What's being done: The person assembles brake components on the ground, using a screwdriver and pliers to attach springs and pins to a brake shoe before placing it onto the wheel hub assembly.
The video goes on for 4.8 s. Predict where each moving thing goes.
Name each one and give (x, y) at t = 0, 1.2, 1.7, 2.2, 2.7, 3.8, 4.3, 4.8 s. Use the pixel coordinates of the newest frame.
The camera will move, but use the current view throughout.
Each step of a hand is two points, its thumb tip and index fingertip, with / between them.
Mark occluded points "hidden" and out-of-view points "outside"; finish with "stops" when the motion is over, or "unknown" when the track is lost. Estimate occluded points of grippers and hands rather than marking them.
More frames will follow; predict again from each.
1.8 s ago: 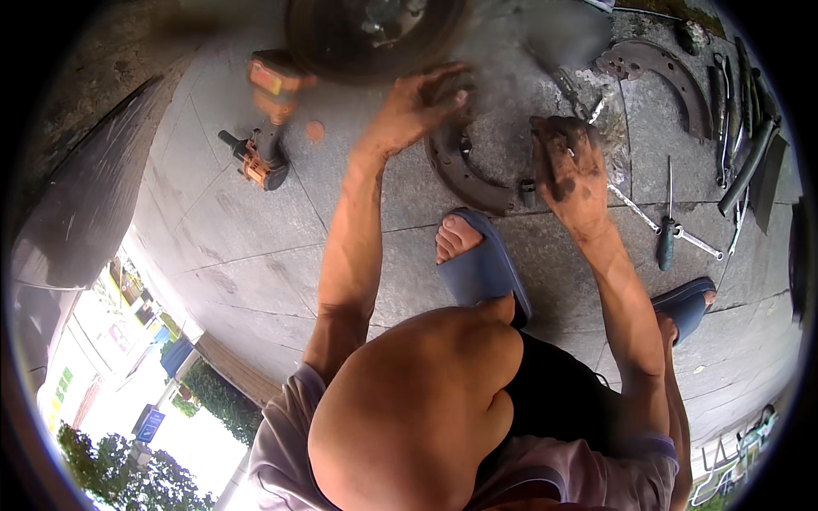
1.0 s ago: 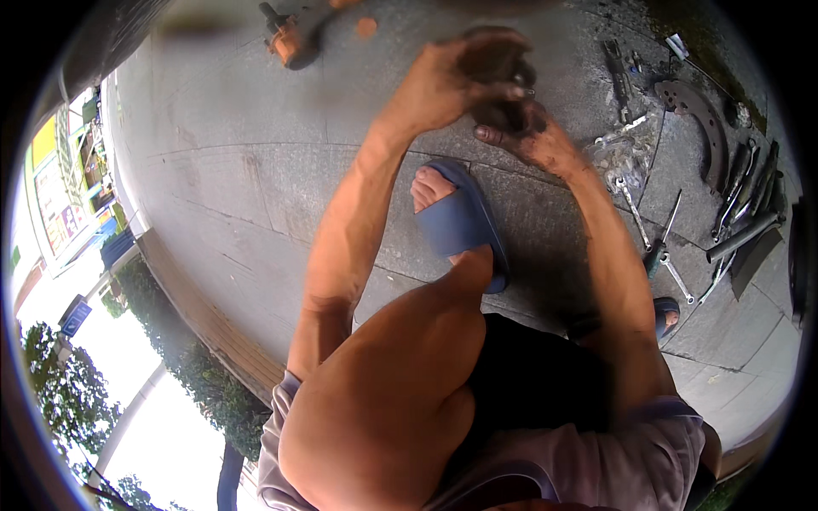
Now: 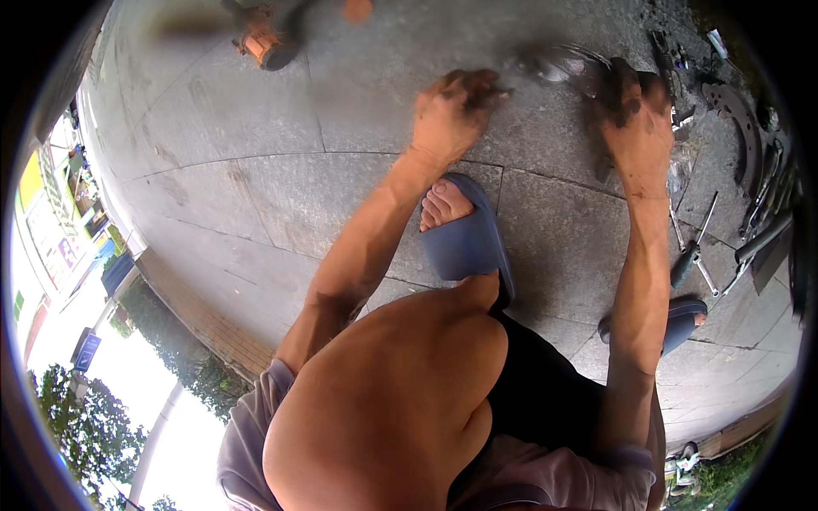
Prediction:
curved brake shoe with shiny lever: (582, 69) (591, 70) (593, 71) (591, 70) (592, 70) (586, 54) (606, 59) (592, 53)
left hand: (502, 94)/(492, 77) (516, 87)/(521, 70) (503, 83)/(513, 68) (525, 78)/(520, 70) (509, 83)/(510, 73) (524, 71)/(521, 63) (516, 69)/(520, 54) (510, 70)/(517, 61)
right hand: (604, 102)/(617, 60) (605, 104)/(627, 67) (606, 103)/(628, 65) (605, 102)/(627, 64) (606, 102)/(627, 65) (623, 90)/(619, 29) (692, 130)/(713, 108) (675, 263)/(690, 257)

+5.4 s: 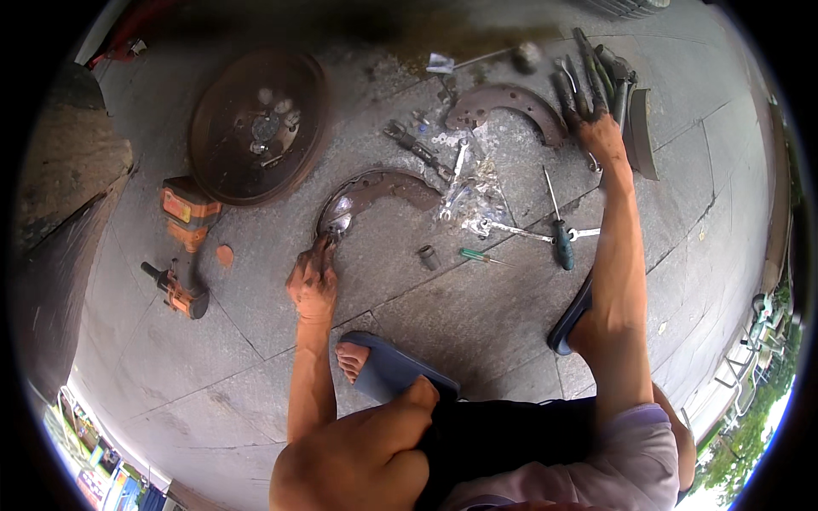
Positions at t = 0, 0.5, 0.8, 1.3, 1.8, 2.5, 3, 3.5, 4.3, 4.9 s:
curved brake shoe with shiny lever: (377, 184) (371, 183) (371, 180) (360, 188) stops
long-nose metal pliers: (593, 74) (598, 98) (431, 262) (362, 278) (367, 266) stops
left hand: (323, 251)/(322, 240) (332, 247)/(328, 233) (328, 264)/(323, 248) (348, 256)/(353, 261) (352, 251)/(357, 263) (353, 250)/(359, 268) (353, 253)/(355, 269) stops
right hand: (571, 110)/(593, 108) (588, 127)/(580, 115) (438, 289)/(421, 276) (393, 322)/(373, 309) (403, 292)/(386, 289) (410, 274)/(390, 284) (409, 281)/(390, 284) (402, 270)/(389, 299) (398, 285)/(387, 297) (398, 289)/(386, 290)

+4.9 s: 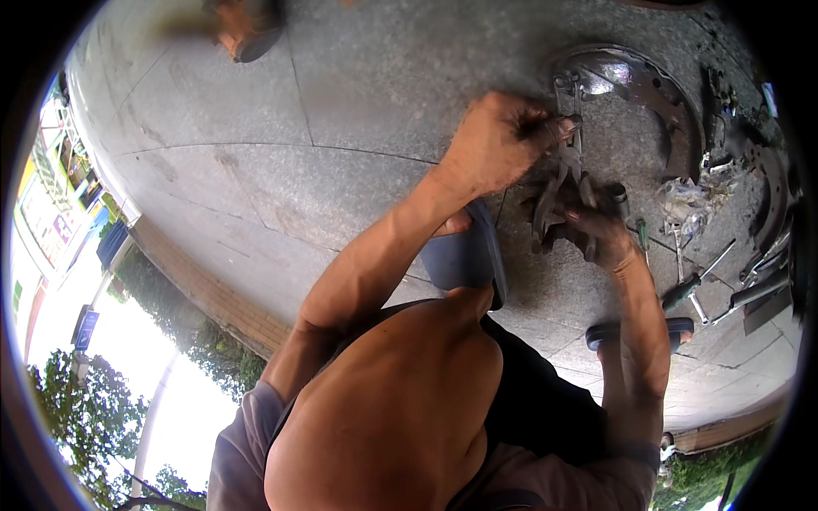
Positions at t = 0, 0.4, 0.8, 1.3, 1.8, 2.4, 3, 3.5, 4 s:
long-nose metal pliers: (570, 156) (567, 153) (566, 154) (569, 152) (565, 151) (564, 154) (561, 152) (558, 152) (575, 180)
left hand: (563, 130)/(550, 133) (564, 121)/(551, 123) (564, 121)/(548, 126) (564, 123)/(552, 124) (557, 121)/(543, 136) (562, 122)/(547, 123) (559, 123)/(543, 129) (557, 123)/(539, 136) (562, 150)/(552, 146)
right hand: (573, 202)/(545, 177) (576, 199)/(539, 176) (580, 194)/(536, 182) (583, 199)/(538, 176) (579, 193)/(533, 179) (576, 192)/(531, 185) (561, 200)/(529, 188) (553, 199)/(527, 184) (563, 235)/(553, 193)

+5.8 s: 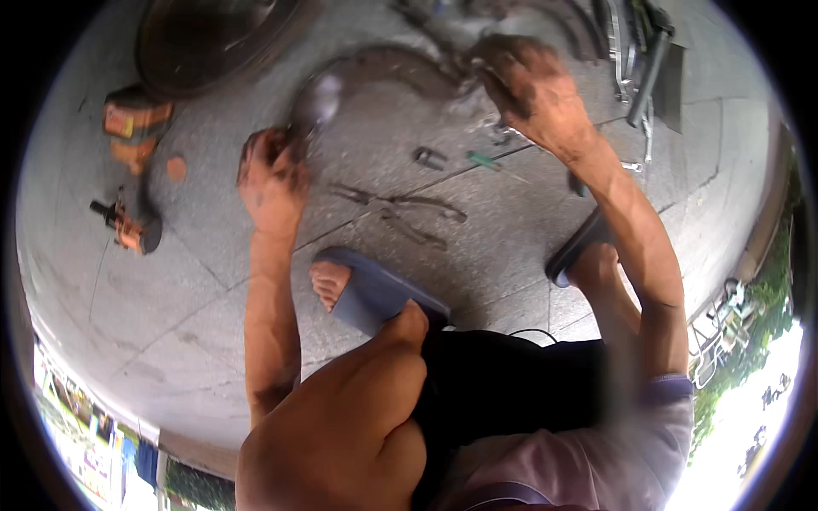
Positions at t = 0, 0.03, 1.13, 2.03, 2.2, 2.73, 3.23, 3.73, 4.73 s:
curved brake shoe with shiny lever: (373, 66) (372, 63) (393, 49) (382, 61) (385, 60) (384, 59) (383, 60) (387, 58) (372, 64)
flat file with yellow-green handle: hidden hidden (674, 14) (404, 107) (397, 122) (393, 123) (391, 118) (401, 92) (415, 69)
left hand: (301, 152)/(314, 125) (291, 157)/(303, 129) (335, 126)/(332, 106) (341, 129)/(327, 124) (339, 128)/(323, 121) (332, 143)/(324, 119) stops
right hand: (496, 74)/(490, 47) (500, 74)/(497, 46) (651, 18)/(659, 18) (433, 149)/(416, 99) (424, 154)/(410, 107) (429, 152)/(412, 106) (424, 149)/(413, 107) (431, 142)/(410, 92) (437, 122)/(428, 90)

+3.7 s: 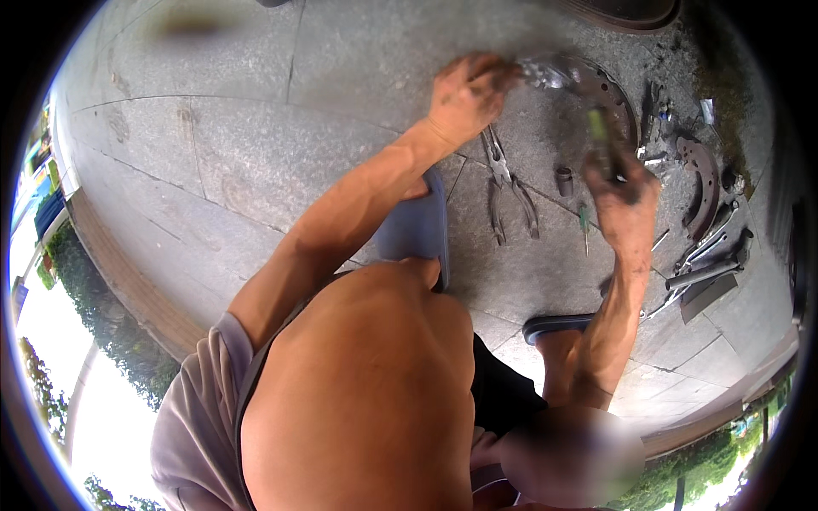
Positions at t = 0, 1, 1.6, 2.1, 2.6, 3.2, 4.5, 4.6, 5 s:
curved brake shoe with shiny lever: (603, 89) (591, 81) (594, 90) (586, 84) (593, 89) (584, 97) (566, 82) (578, 91) (568, 126)
flat file with yellow-green handle: (596, 120) (620, 120) (560, 134) (599, 124) (595, 130) (539, 132) hidden hidden (657, 202)
left hand: (492, 86)/(519, 70) (495, 89)/(512, 73) (489, 84)/(511, 69) (488, 85)/(507, 65) (490, 84)/(513, 70) (482, 83)/(506, 70) (515, 78)/(508, 63) (518, 75)/(513, 60) (542, 72)/(539, 53)
right hand: (583, 167)/(596, 124) (600, 162)/(606, 137) (563, 178)/(571, 127) (576, 163)/(603, 127) (574, 162)/(582, 141) (527, 168)/(550, 121) (575, 108)/(600, 88) (601, 102)/(617, 99) (586, 169)/(593, 176)

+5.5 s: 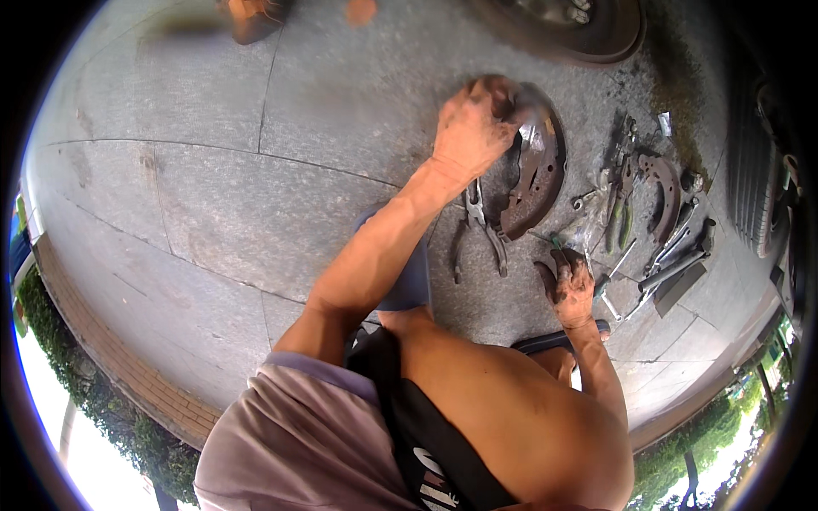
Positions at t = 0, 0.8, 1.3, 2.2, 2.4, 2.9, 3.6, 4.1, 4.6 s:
small green screwdriver: (559, 243) (619, 200) (583, 81) (542, 79) (542, 82) (536, 83) (543, 82) (536, 81) (524, 84)
left hand: (525, 114)/(509, 81) (526, 116)/(513, 92) (539, 117)/(527, 95) (542, 117)/(532, 99) (542, 118)/(532, 99) (542, 118)/(531, 101) (543, 118)/(536, 99) (545, 118)/(537, 98) (545, 124)/(537, 115)
right hand: (545, 264)/(556, 245) (616, 209)/(629, 195) (583, 91)/(586, 79) (566, 80)/(561, 67) (575, 84)/(565, 70) (567, 84)/(561, 73) (596, 75)/(561, 60) (584, 80)/(554, 66) (581, 105)/(544, 85)

